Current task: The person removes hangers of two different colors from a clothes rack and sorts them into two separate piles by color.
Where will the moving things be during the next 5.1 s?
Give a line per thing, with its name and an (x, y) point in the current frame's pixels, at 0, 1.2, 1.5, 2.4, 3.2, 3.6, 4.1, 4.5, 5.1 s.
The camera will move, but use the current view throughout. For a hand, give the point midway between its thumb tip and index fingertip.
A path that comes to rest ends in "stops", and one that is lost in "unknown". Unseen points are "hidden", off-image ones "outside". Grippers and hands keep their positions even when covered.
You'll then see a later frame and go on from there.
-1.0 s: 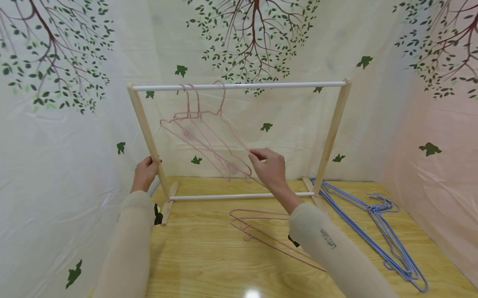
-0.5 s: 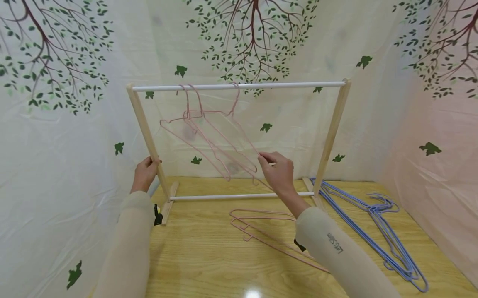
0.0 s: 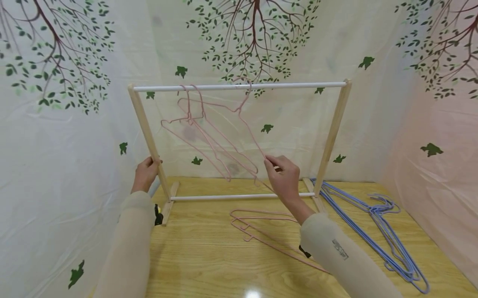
pink wire hanger: (235, 132) (262, 157) (269, 155) (275, 159) (287, 173) (288, 187) (285, 208) (291, 226) (292, 235)
right hand: (265, 158) (288, 177) (288, 174) (294, 175) (314, 197) (325, 216) (326, 237) (327, 238) (335, 234)

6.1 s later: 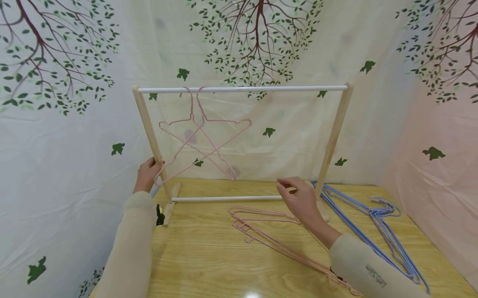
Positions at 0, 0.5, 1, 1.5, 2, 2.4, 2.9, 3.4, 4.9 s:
pink wire hanger: (205, 137) (205, 137) (205, 137) (205, 137) (205, 137) (207, 135) (207, 136) (211, 139) (240, 139)
right hand: (278, 183) (242, 154) (223, 149) (189, 149) (181, 147) (181, 146) (181, 151) (190, 152) (266, 146)

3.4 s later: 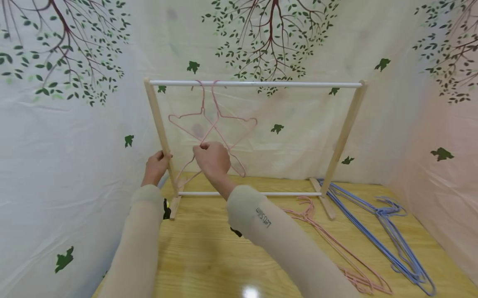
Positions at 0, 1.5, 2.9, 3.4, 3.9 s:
pink wire hanger: (220, 135) (250, 136) (292, 149) (300, 185) (299, 221)
right hand: (199, 147) (276, 144) (326, 169) (337, 202) (335, 232)

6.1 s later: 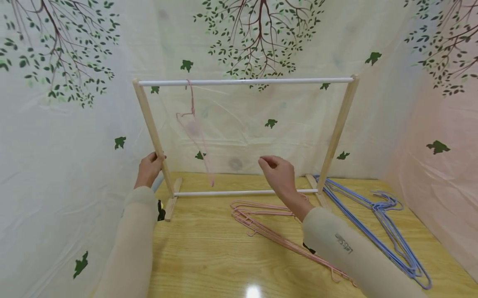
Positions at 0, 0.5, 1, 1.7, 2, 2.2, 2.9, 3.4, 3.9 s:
pink wire hanger: (196, 134) (196, 134) (198, 132) (204, 127) (207, 117) (210, 114) (258, 127) (279, 171) (284, 205)
right hand: (260, 159) (220, 142) (203, 144) (218, 139) (224, 134) (230, 133) (279, 146) (305, 188) (312, 218)

